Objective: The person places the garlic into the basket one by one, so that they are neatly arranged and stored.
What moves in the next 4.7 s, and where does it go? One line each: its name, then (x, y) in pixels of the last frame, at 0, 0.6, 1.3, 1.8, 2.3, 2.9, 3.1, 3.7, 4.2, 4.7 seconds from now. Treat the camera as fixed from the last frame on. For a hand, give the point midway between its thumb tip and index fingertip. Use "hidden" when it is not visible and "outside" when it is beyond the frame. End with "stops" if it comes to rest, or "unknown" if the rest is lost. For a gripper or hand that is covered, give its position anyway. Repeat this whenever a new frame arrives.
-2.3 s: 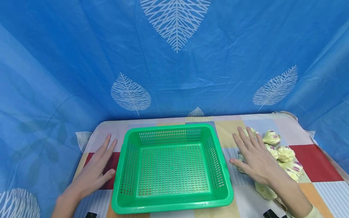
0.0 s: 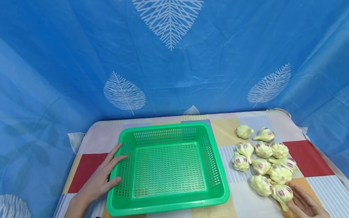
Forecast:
purple-streaked garlic bulb: (282, 194) (284, 193) (286, 194) (286, 187) (253, 161) (218, 145) (208, 144) (183, 143) (159, 144) (143, 148)

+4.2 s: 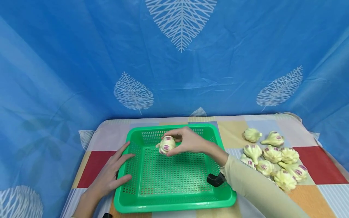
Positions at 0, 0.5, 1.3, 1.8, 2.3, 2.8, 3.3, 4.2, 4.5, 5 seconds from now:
purple-streaked garlic bulb: (167, 145) (151, 148) (146, 153) stops
right hand: (165, 148) (148, 152) (143, 155) (145, 155) (147, 149) (153, 144) (171, 149) (225, 146) (241, 151) (268, 166)

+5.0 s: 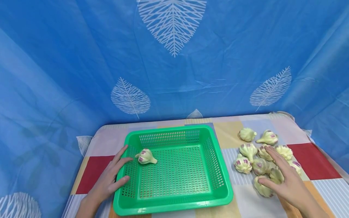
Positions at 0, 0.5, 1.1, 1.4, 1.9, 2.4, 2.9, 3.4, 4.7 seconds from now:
purple-streaked garlic bulb: (278, 176) (278, 176) (278, 176) (278, 176) (280, 176) (280, 175) (280, 175) (288, 176) (249, 145)
right hand: (263, 163) (281, 175) (294, 185) (292, 184) (288, 178) (278, 171) (281, 172) (289, 173) (250, 143)

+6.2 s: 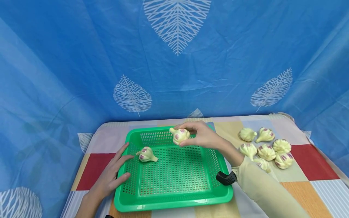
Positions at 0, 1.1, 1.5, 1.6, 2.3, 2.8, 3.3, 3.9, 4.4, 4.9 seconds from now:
purple-streaked garlic bulb: (181, 136) (163, 153) (162, 153) (162, 152) (163, 149) stops
right hand: (178, 139) (160, 155) (160, 154) (160, 154) (166, 152) (176, 155) (203, 153) (232, 156) (258, 163) (280, 180)

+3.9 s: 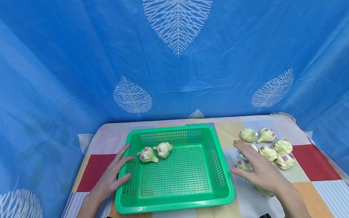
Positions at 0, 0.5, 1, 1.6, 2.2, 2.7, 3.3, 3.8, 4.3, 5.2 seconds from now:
purple-streaked garlic bulb: (266, 191) (266, 191) (266, 191) (266, 191) (265, 187) (264, 186) (268, 186) (262, 175) (244, 161) (206, 143)
right hand: (233, 157) (259, 164) (282, 181) (289, 196) (270, 185) (264, 182) (268, 181) (262, 171) (244, 157) (204, 141)

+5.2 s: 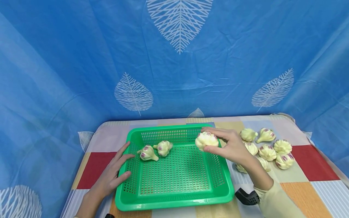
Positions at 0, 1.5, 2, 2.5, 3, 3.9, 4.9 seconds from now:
purple-streaked garlic bulb: (207, 141) (177, 152) (176, 152) (176, 148) stops
right hand: (204, 140) (177, 155) (175, 153) (178, 149) (179, 144) (203, 148) (252, 162)

